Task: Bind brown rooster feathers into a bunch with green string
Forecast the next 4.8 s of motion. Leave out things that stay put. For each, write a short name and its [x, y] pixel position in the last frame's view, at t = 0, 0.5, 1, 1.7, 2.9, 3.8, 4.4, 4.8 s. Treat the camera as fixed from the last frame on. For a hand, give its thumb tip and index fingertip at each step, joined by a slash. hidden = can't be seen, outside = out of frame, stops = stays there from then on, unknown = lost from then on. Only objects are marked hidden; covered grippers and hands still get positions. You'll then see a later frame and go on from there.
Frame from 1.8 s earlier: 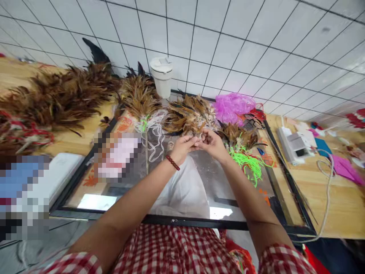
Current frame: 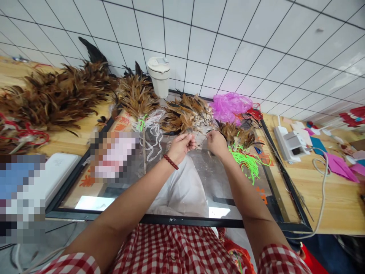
small bunch of brown rooster feathers: [186, 123] [188, 125] [185, 123] [185, 124] [190, 127] [189, 128] [193, 128] [199, 132]
left hand: [194, 134]/[194, 137] [197, 136]/[196, 137] [190, 132]/[190, 135] [192, 133]/[192, 136] [197, 137]/[196, 141] [198, 139]/[195, 142] [201, 139]/[198, 144] [205, 144]/[204, 148]
right hand: [206, 136]/[206, 138] [195, 135]/[195, 137] [198, 142]/[199, 141] [203, 136]/[203, 138] [195, 136]/[205, 136] [192, 141]/[194, 141] [198, 140]/[198, 139] [198, 139]/[199, 142]

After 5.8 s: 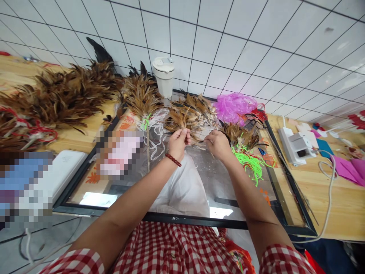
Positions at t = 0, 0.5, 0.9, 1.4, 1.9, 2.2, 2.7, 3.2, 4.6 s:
small bunch of brown rooster feathers: [180, 120] [188, 123] [192, 126] [196, 127] [196, 126] [196, 126] [194, 126] [191, 126] [203, 131]
left hand: [189, 128]/[190, 132] [195, 132]/[196, 136] [201, 136]/[200, 141] [203, 139]/[202, 144] [202, 139]/[202, 142] [202, 138]/[200, 141] [201, 137]/[200, 140] [200, 136]/[200, 140] [205, 141]/[206, 146]
right hand: [206, 140]/[204, 142] [204, 136]/[204, 137] [199, 136]/[200, 138] [204, 132]/[204, 136] [203, 134]/[204, 136] [200, 137]/[201, 135] [195, 144]/[198, 134] [203, 133]/[207, 138] [202, 137]/[204, 141]

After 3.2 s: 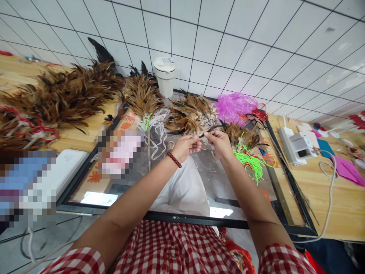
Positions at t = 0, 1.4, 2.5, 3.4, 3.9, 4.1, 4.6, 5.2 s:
small bunch of brown rooster feathers: [192, 126] [204, 131] [179, 121] [193, 126] [195, 127] [194, 127] [195, 126] [198, 127]
left hand: [200, 136]/[201, 140] [206, 141]/[206, 146] [190, 128]/[190, 131] [201, 138]/[201, 141] [203, 138]/[200, 143] [200, 138]/[198, 142] [202, 137]/[200, 142] [205, 139]/[204, 144]
right hand: [204, 133]/[208, 137] [203, 137]/[205, 141] [204, 143]/[205, 145] [200, 139]/[203, 140] [200, 141]/[201, 143] [198, 142]/[199, 144] [200, 137]/[203, 140] [202, 138]/[204, 139]

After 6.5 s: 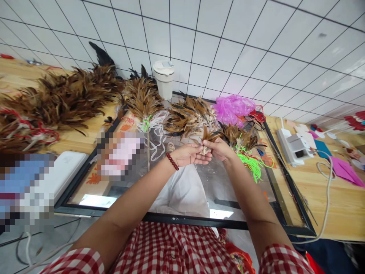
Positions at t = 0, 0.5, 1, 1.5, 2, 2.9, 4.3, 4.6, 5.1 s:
small bunch of brown rooster feathers: [207, 136] [194, 130] [191, 129] [191, 130] [206, 138] [193, 130] [204, 136] [198, 132] [193, 130]
left hand: [205, 148]/[209, 151] [200, 140]/[200, 140] [198, 140]/[199, 140] [199, 139]/[200, 139] [207, 149]/[206, 151] [200, 141]/[201, 141] [208, 148]/[209, 151] [203, 143]/[202, 145] [201, 140]/[200, 143]
right hand: [203, 142]/[203, 144] [194, 149]/[200, 126] [196, 147]/[202, 123] [196, 144]/[202, 126] [204, 144]/[203, 147] [196, 146]/[200, 126] [200, 143]/[203, 143] [200, 144]/[202, 139] [196, 147]/[199, 136]

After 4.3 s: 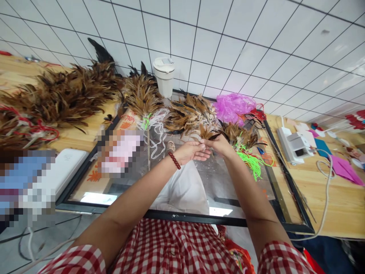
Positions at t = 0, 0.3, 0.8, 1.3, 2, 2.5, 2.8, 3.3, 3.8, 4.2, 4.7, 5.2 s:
small bunch of brown rooster feathers: [204, 134] [198, 130] [193, 128] [204, 132] [187, 124] [180, 121] [181, 121] [184, 120] [192, 125] [191, 124] [181, 120] [178, 118]
left hand: [208, 146]/[209, 149] [203, 141]/[202, 143] [201, 139]/[200, 141] [205, 141]/[208, 147] [197, 132]/[196, 135] [191, 128]/[191, 132] [192, 129]/[192, 133] [192, 129]/[192, 133] [199, 134]/[199, 137] [199, 134]/[198, 136] [189, 128]/[191, 131] [188, 128]/[190, 130]
right hand: [200, 141]/[203, 142] [200, 142]/[202, 137] [196, 146]/[199, 134] [202, 139]/[205, 143] [198, 138]/[203, 125] [199, 142]/[198, 139] [201, 147]/[202, 143] [205, 133]/[207, 136] [199, 135]/[201, 135] [194, 140]/[200, 129] [205, 133]/[205, 130] [202, 136]/[200, 137]

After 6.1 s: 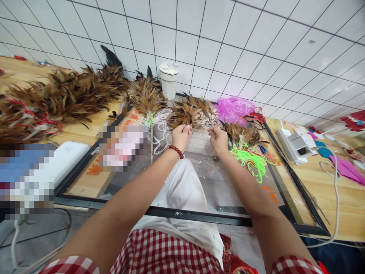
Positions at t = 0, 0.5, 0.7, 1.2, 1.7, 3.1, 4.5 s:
small bunch of brown rooster feathers: [182, 117] [188, 118] [188, 118] [192, 120] [197, 122] [188, 119] [189, 119]
left hand: [189, 127]/[192, 130] [194, 127]/[196, 130] [195, 127]/[196, 130] [198, 129]/[199, 132] [201, 131]/[200, 136] [197, 127]/[197, 130] [197, 128]/[197, 131]
right hand: [211, 132]/[207, 131] [208, 131]/[207, 132] [206, 134]/[207, 135] [201, 130]/[202, 132] [201, 130]/[201, 131] [202, 134]/[205, 121] [204, 131]/[206, 131]

